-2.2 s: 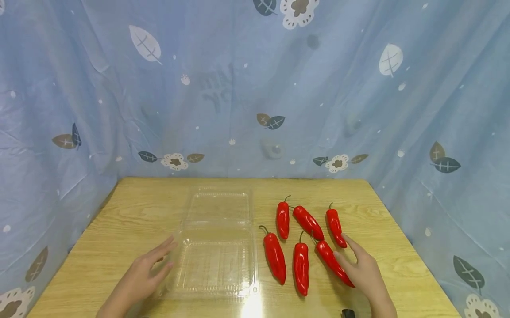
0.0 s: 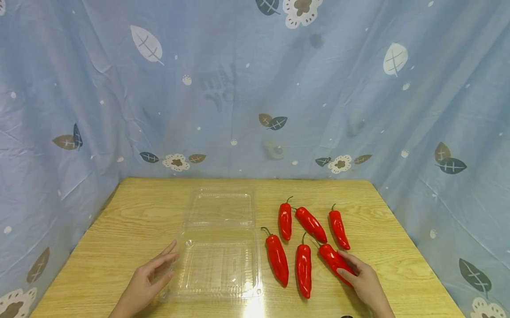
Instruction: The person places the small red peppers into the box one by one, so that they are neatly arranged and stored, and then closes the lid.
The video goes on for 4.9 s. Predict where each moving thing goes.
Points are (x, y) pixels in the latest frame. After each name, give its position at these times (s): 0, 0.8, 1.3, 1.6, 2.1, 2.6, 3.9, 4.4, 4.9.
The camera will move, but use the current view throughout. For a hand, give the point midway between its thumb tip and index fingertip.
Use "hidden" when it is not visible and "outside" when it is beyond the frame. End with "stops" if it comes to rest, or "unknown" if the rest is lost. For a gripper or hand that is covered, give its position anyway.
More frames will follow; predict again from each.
red chili pepper: (335, 262) (338, 260) (336, 257) (330, 257) (316, 256) (299, 252) (245, 257) (227, 263) (214, 267)
right hand: (338, 261) (341, 258) (339, 254) (334, 254) (319, 254) (301, 251) (247, 257) (228, 263) (214, 267)

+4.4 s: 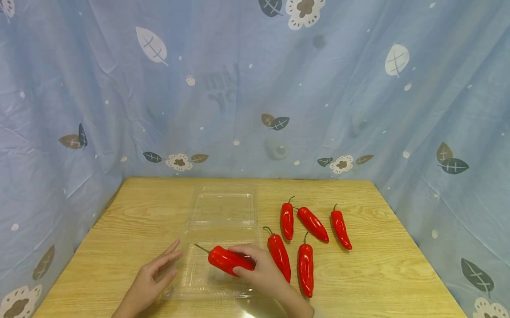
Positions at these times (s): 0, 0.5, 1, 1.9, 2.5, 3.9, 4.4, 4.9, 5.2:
red chili pepper: (229, 261) (217, 265) (214, 271) (217, 282) (219, 282) (221, 278) stops
right hand: (230, 261) (216, 265) (213, 271) (215, 284) (217, 284) (216, 273) (215, 264) (225, 253) (241, 244)

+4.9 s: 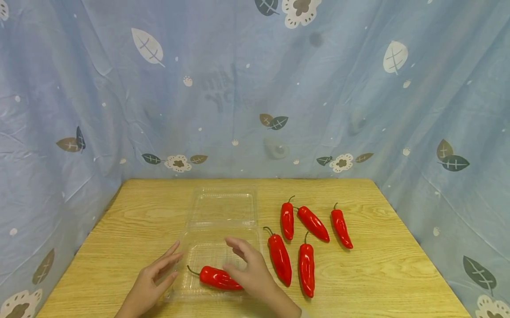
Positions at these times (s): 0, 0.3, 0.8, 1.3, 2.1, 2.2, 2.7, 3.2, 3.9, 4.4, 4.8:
right hand: (224, 254) (241, 244) (283, 229) (320, 218) (347, 218) (347, 219) (345, 225) (344, 227) (348, 229) (349, 229) (352, 229)

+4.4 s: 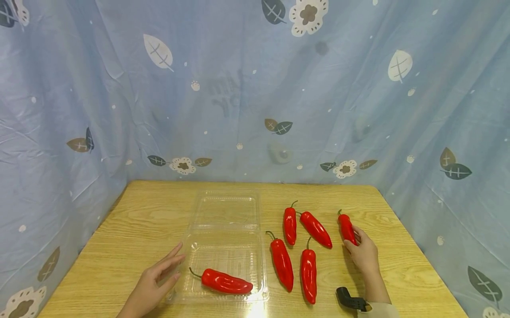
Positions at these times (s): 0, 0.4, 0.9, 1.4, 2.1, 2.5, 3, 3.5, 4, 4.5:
red chili pepper: (348, 232) (349, 232) (349, 233) (349, 231) (347, 228) (342, 226) (331, 223) (315, 225) (293, 230) (276, 232)
right hand: (352, 235) (355, 235) (355, 236) (354, 235) (352, 232) (346, 229) (336, 228) (320, 231) (299, 235) (282, 238)

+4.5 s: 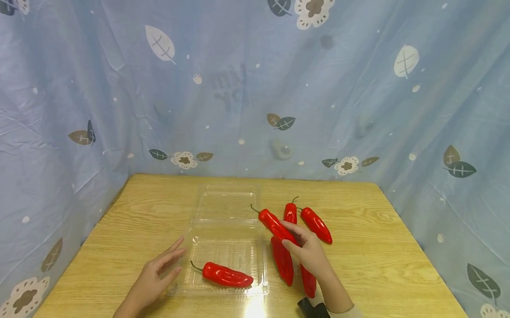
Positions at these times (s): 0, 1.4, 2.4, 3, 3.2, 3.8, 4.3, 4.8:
red chili pepper: (277, 227) (228, 245) (226, 256) stops
right hand: (282, 233) (232, 251) (230, 259) (228, 260) (228, 260) (228, 253) (233, 243) (250, 233)

